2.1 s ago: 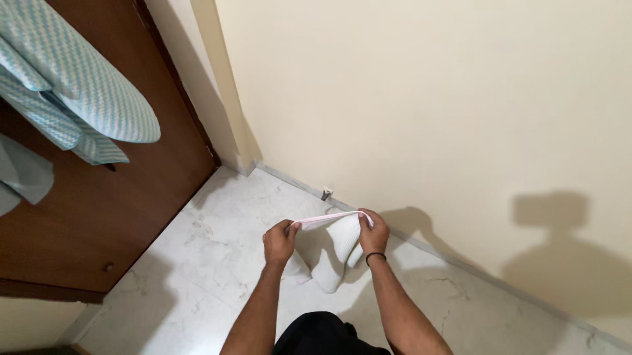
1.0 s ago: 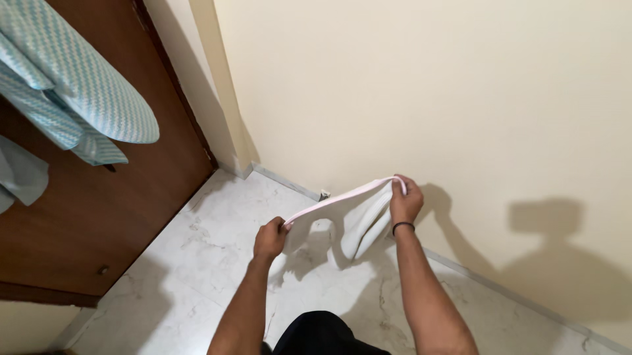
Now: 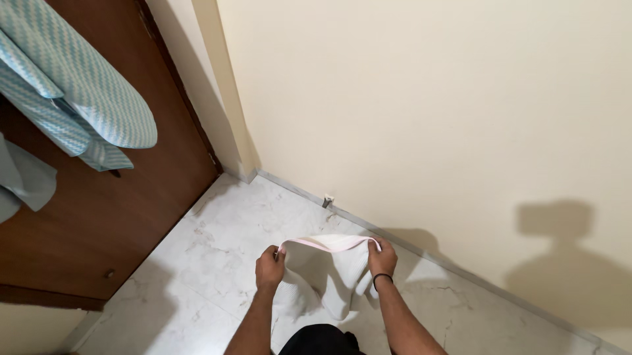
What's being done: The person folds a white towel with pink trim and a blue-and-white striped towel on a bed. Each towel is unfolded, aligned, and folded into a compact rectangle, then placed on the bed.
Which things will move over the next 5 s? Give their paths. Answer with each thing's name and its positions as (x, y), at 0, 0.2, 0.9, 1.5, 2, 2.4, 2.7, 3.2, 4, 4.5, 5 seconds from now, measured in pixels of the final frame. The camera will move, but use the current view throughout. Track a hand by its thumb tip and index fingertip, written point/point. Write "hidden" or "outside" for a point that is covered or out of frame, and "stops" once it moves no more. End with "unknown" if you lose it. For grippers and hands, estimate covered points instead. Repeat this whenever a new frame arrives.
white towel with pink trim: (326, 271) (324, 272) (348, 265) (405, 225) (356, 277) (296, 328) outside outside (290, 337) (282, 273) (288, 258)
left hand: (283, 250)/(280, 253) (282, 252)/(278, 255) (349, 223)/(343, 220) (325, 227)/(319, 225) (265, 259)/(264, 257) (139, 257)/(134, 258) (122, 274)/(120, 271) (320, 305)/(317, 295) (218, 247)/(213, 244) (166, 206)/(166, 206) (264, 193)/(263, 192)
right hand: (371, 241)/(373, 239) (365, 243)/(368, 238) (365, 212)/(366, 210) (471, 175)/(475, 172) (413, 235)/(417, 231) (404, 265)/(408, 253) (393, 257)/(400, 256) (317, 301)/(324, 297) (378, 302)/(383, 296) (408, 258)/(417, 255) (348, 220)/(352, 223)

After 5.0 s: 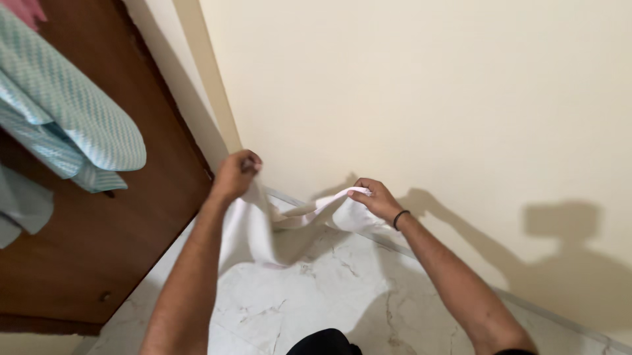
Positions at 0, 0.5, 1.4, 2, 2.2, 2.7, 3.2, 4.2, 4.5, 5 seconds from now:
white towel with pink trim: (286, 232) (324, 227) (283, 230) (197, 259) (148, 293) outside outside hidden hidden hidden
left hand: (259, 165)/(259, 165) (302, 180)/(303, 176) (279, 184)/(278, 178) (157, 218)/(148, 213) (103, 249)/(90, 245) outside unknown
right hand: (348, 192)/(353, 196) (325, 183)/(322, 180) (284, 180)/(286, 181) (162, 214)/(164, 211) (105, 245)/(106, 239) outside outside unknown

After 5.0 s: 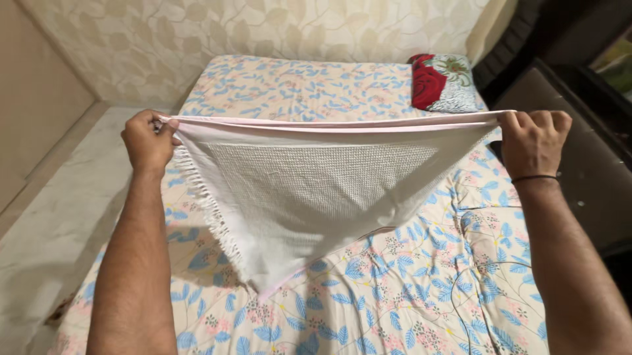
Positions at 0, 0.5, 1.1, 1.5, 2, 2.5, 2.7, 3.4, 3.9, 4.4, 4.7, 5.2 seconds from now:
white towel with pink trim: (306, 187) (302, 192) (302, 199) (320, 159) (323, 186) (331, 98) (334, 129) (332, 227) (333, 256) (333, 262) stops
left hand: (175, 119)/(169, 121) (193, 129)/(190, 130) (177, 127)/(174, 128) (183, 87)/(176, 79) (219, 121)/(215, 116) (207, 56)/(201, 55) (213, 124)/(207, 122) (230, 292)/(227, 287) (230, 345)/(230, 336) (232, 351)/(231, 354) (246, 345)/(237, 339) (261, 321)/(251, 309)
right hand: (510, 124)/(510, 131) (471, 168)/(466, 162) (451, 180)/(453, 174) (511, 119)/(509, 119) (463, 149)/(475, 145) (486, 100)/(505, 69) (487, 145)/(490, 141) (461, 311)/(455, 301) outside/(456, 352) outside outside (319, 350)/(315, 339)

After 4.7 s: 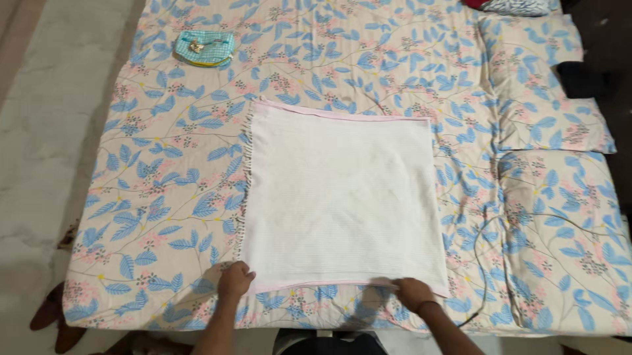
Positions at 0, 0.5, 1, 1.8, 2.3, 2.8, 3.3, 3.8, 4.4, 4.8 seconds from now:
white towel with pink trim: (342, 197) (344, 195) (381, 200) (373, 198) (370, 195) (373, 194) (385, 193) (385, 195) (378, 192) (394, 159)
left hand: (255, 275)/(246, 269) (268, 255)/(257, 244) (367, 293)/(374, 283) (339, 184)/(347, 180) (372, 137)/(380, 135) (374, 117)/(376, 114) (377, 146)/(384, 139) (389, 141)/(386, 134) (379, 131)/(381, 128) (309, 59)/(308, 55)
right hand: (395, 290)/(391, 283) (329, 281)/(324, 271) (379, 260)/(369, 264) (362, 281)/(376, 267) (352, 281)/(366, 268) (361, 313)/(376, 296) (378, 282)/(391, 263) (376, 281)/(388, 268) (377, 285)/(382, 276) (461, 238)/(479, 238)

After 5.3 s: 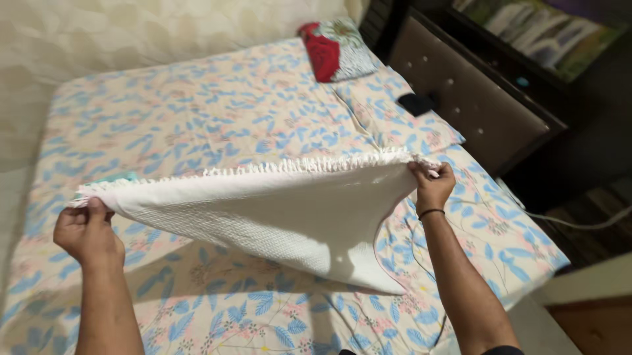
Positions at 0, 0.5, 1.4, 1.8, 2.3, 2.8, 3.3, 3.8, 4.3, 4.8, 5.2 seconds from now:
white towel with pink trim: (291, 212) (270, 201) (250, 160) (212, 91) (271, 223) (293, 269) (291, 248) (291, 238) (292, 242) (298, 235) (297, 238)
left hand: (96, 199)/(90, 196) (8, 204)/outside (31, 119)/(34, 118) outside (159, 337)/(160, 328) outside (191, 330)/(184, 328) (194, 267)/(188, 264) (274, 257)/(266, 241) (221, 240)/(211, 236) (208, 233)/(204, 239)
right hand: (412, 163)/(428, 168) (438, 109)/(444, 113) (416, 46)/(415, 36) (424, 42)/(420, 32) (414, 227)/(412, 222) (432, 307)/(429, 294) (406, 252)/(406, 245) (384, 211)/(386, 212) (325, 238)/(326, 232) (354, 207)/(358, 196) (354, 196)/(361, 196)

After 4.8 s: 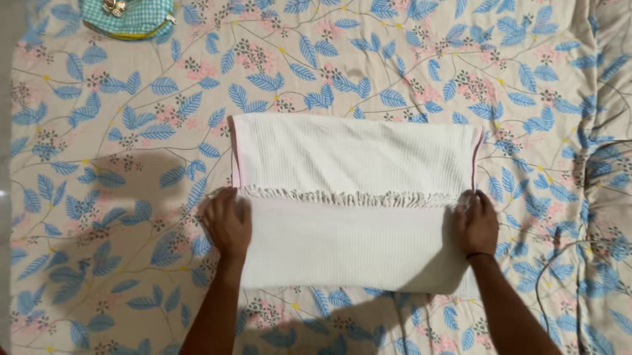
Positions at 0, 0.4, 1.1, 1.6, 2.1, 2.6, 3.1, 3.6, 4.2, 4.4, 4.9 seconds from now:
white towel with pink trim: (354, 200) (349, 199) (347, 205) (351, 198) (342, 195) (342, 195) (339, 196) (344, 201) stops
left hand: (249, 202)/(236, 190) (234, 174)/(227, 181) (232, 120)/(213, 112) (270, 124)/(247, 107) (274, 159)/(255, 133) (310, 245)/(293, 212) (352, 248)/(352, 222) (367, 226)/(362, 190) (359, 242)/(353, 213) (290, 213)/(263, 191) (257, 143)/(238, 119)
right hand: (458, 208)/(472, 192) (460, 181)/(470, 183) (464, 132)/(464, 142) (460, 120)/(483, 109) (403, 170)/(414, 144) (428, 241)/(437, 217) (481, 248)/(483, 237) (455, 258)/(476, 221) (440, 234)/(445, 205) (492, 203)/(519, 188) (432, 138)/(451, 115)

